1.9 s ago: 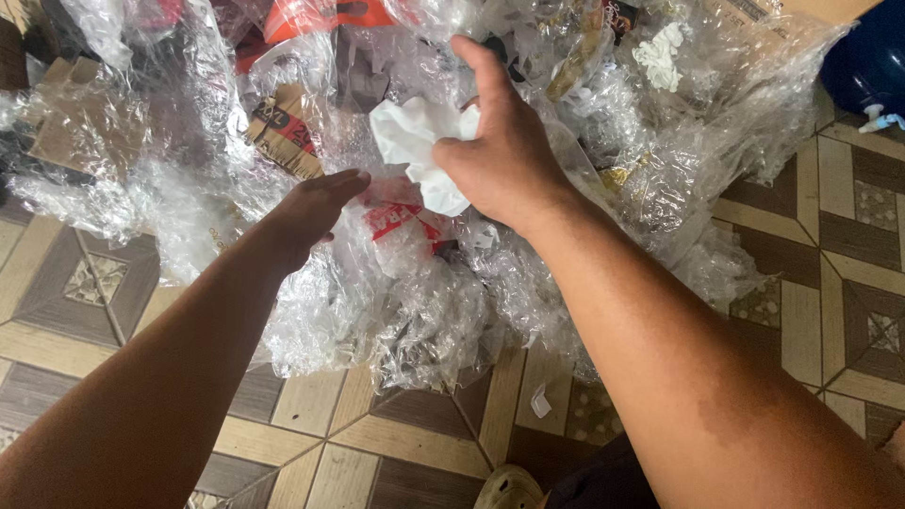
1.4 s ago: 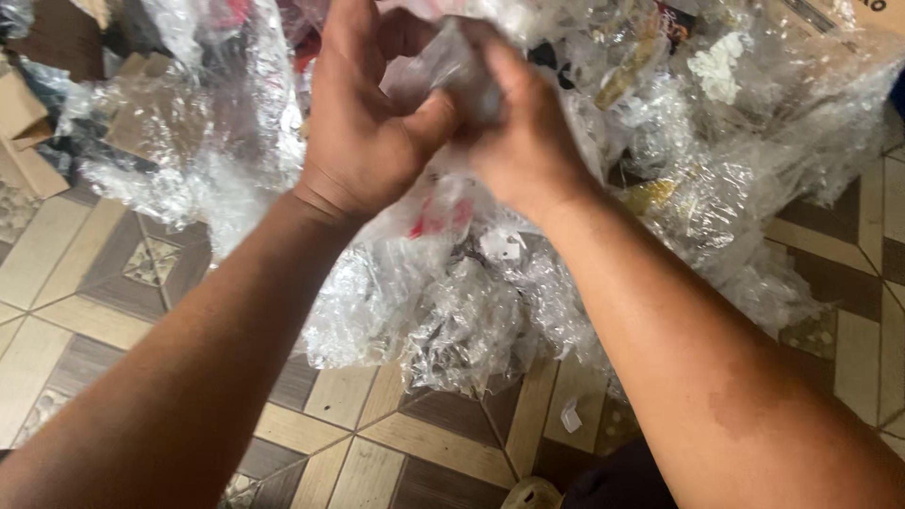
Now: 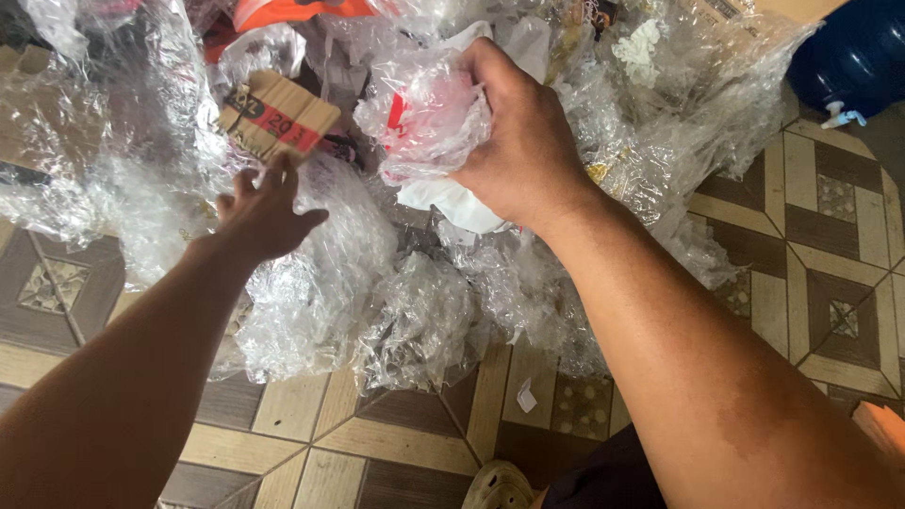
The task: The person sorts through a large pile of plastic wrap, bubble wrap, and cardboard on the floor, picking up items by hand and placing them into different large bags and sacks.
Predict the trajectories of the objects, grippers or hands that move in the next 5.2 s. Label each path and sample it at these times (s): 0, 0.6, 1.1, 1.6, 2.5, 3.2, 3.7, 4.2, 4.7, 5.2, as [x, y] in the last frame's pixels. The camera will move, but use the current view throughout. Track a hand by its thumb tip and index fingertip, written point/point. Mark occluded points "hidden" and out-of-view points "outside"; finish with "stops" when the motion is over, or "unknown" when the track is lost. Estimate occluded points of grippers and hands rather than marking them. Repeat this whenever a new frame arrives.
crumpled white and red plastic bags: [428, 124] [407, 140] [409, 168] hidden hidden hidden hidden hidden hidden hidden
torn cardboard piece with red tape: [277, 119] [261, 282] [323, 272] outside hidden hidden hidden hidden hidden hidden
clear plastic sheet: hidden [303, 181] [316, 161] outside hidden hidden hidden hidden hidden hidden
left hand: [328, 212]/[297, 163] [308, 238]/[296, 200] [318, 204]/[322, 209] unknown
right hand: [415, 151]/[450, 88] [426, 170]/[425, 89] [402, 200]/[415, 129] unknown

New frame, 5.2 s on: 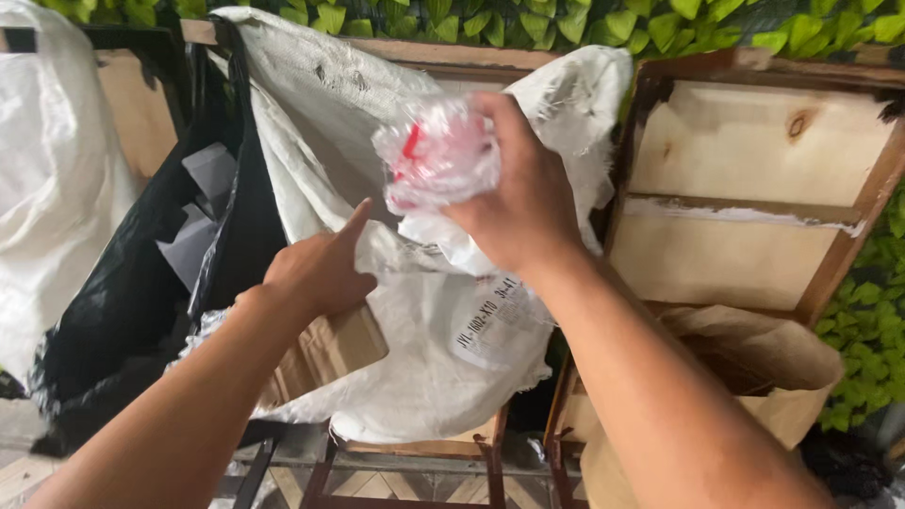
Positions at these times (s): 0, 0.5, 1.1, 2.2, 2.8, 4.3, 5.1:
crumpled white and red plastic bags: [441, 167] [428, 125] [404, 184] hidden hidden hidden hidden
torn cardboard piece with red tape: [325, 351] [372, 275] [379, 273] [394, 282] [421, 195] hidden hidden
clear plastic sheet: [209, 336] [273, 291] [288, 281] [476, 119] [466, 212] [433, 176] [433, 176]
left hand: [365, 284]/[361, 201] [404, 239]/[406, 186] [412, 234]/[411, 229] [434, 242]/[434, 234] [402, 123]/[405, 146] [480, 248]/[480, 240] [126, 370]/[132, 364]
right hand: [421, 196]/[463, 110] [420, 145]/[441, 98] [402, 194]/[417, 155] [485, 134]/[481, 109] [462, 162]/[446, 172] [516, 250]/[511, 232] [210, 371]/[191, 359]

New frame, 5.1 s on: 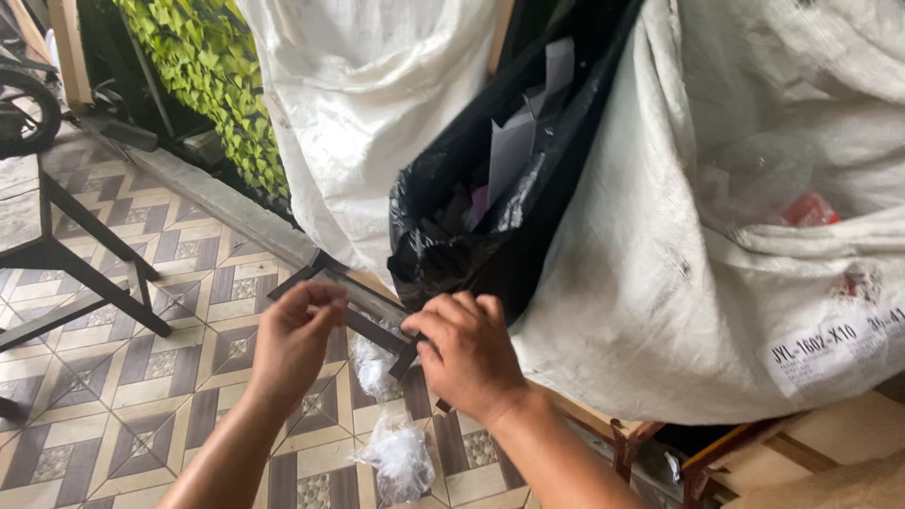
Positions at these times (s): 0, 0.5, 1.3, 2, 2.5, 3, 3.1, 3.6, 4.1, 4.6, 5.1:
crumpled whitish plastic wrap: [397, 455] [397, 455] [397, 455] [429, 418] [416, 366] [385, 311] [388, 311] [384, 329] [391, 323] [366, 283] [377, 291]
crumpled clear plastic wrap: [375, 365] [375, 365] [375, 365] [375, 365] [375, 365] [402, 339] [407, 341] [398, 360] [385, 365] hidden hidden
left hand: [340, 299]/[345, 292] [281, 301]/[289, 297] [327, 292]/[331, 287] [376, 346]/[380, 338] [378, 364]/[396, 333] [359, 308]/[363, 305] [358, 310]/[361, 306] [359, 322]/[360, 312] [361, 332]/[369, 313] [352, 301]/[355, 288] [358, 305]/[363, 296]
right hand: [419, 347]/[405, 327] [316, 320]/[309, 302] [344, 311]/[343, 297] [380, 389]/[402, 355] [400, 359]/[404, 356] [388, 369]/[406, 349] [387, 377]/[407, 356] [386, 388]/[406, 364] [397, 370]/[408, 361] [365, 345]/[366, 347] [366, 387]/[378, 373]

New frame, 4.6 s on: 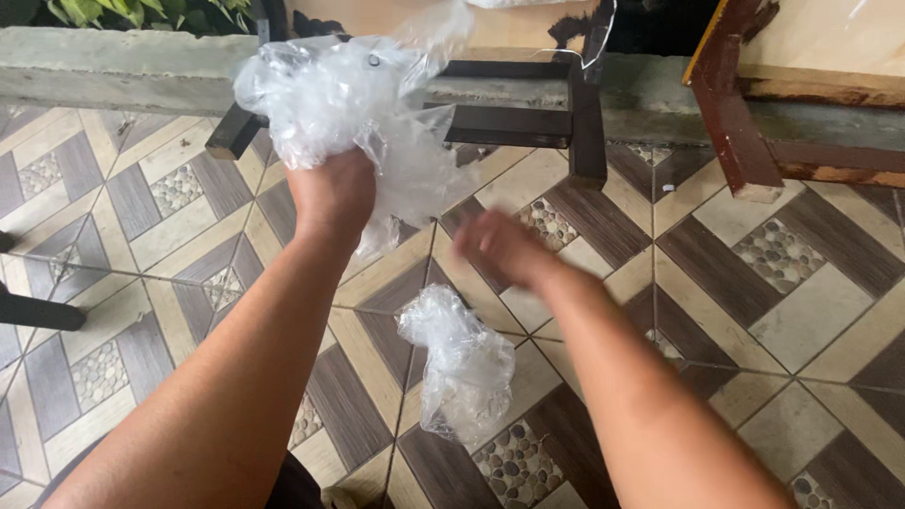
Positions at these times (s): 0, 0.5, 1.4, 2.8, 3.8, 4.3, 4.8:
crumpled whitish plastic wrap: [346, 113] [382, 118] hidden hidden hidden hidden hidden
left hand: [359, 143]/[348, 105] [391, 141]/[387, 111] unknown
right hand: [453, 238]/[452, 243] [482, 323]/[483, 284] unknown

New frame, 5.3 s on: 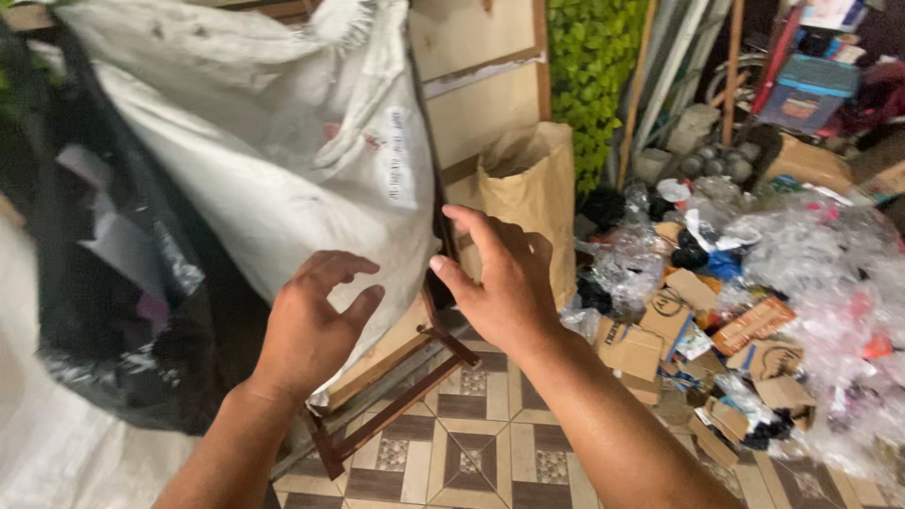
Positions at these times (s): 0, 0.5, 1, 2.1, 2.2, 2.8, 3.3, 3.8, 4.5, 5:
left hand: [378, 294]/[374, 270] [545, 266]/[545, 249] [672, 252]/[674, 239] outside outside outside outside [885, 342]/[866, 337] [828, 385]/[815, 382] [740, 431]/[729, 427]
right hand: [436, 262]/[447, 208] [616, 243]/[639, 206] [731, 244]/[757, 211] outside outside outside outside outside [877, 374]/[853, 355] [752, 403]/[744, 388]

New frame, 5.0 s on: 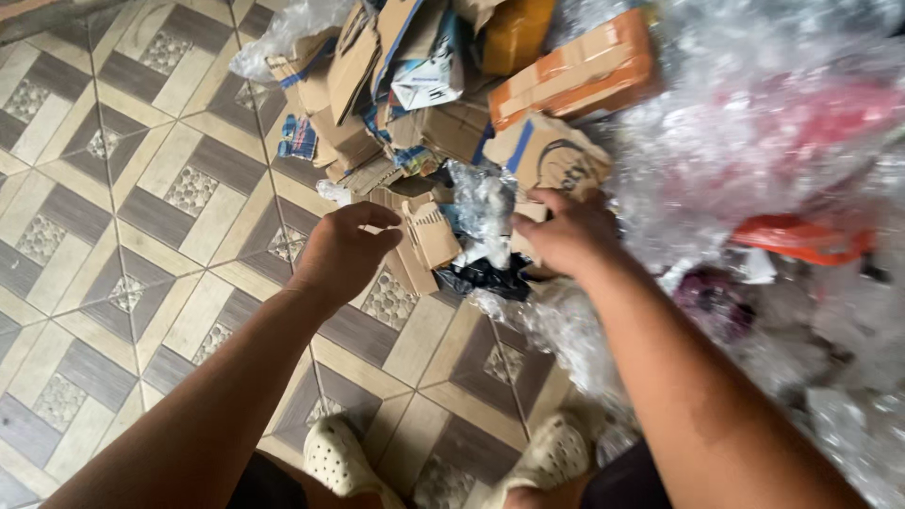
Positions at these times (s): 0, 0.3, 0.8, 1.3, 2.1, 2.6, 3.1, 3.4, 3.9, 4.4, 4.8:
torn corrugated cardboard sheet: [529, 233] [525, 239] [463, 168] [316, 124] [338, 151] [284, 140] [295, 157] [250, 173] [281, 178] [284, 169] [191, 97]
small folded cardboard piece: [431, 233] [431, 233] [431, 233] [431, 233] [371, 209] [279, 218] [270, 235] [246, 236] [267, 268] [267, 269] [204, 241]
flat cardboard strip: [410, 266] [410, 266] [410, 266] [410, 266] [410, 266] [410, 266] [402, 240] [368, 216] [220, 168] [213, 166] [73, 104]
small blue milk carton: hidden hidden hidden hidden [383, 241] [383, 241] [383, 241] [383, 241] [383, 241] [374, 228] [280, 80]
left hand: [395, 236]/[395, 224] [404, 232]/[402, 221] [409, 201]/[385, 144] [305, 153]/[309, 147] [312, 179]/[316, 177] [272, 162]/[279, 159] [274, 179]/[279, 172] [233, 182]/[250, 183] [258, 195]/[266, 193] [259, 196]/[269, 190] [174, 144]/[187, 135]
right hand: [509, 221]/[532, 194] [512, 225]/[526, 224] [490, 162]/[491, 160] [402, 204]/[412, 212] [390, 180]/[386, 148] [366, 240]/[364, 220] [409, 285]/[407, 278] [359, 239]/[365, 237] [347, 244]/[356, 234] [405, 252]/[389, 239] [351, 160]/[324, 110]

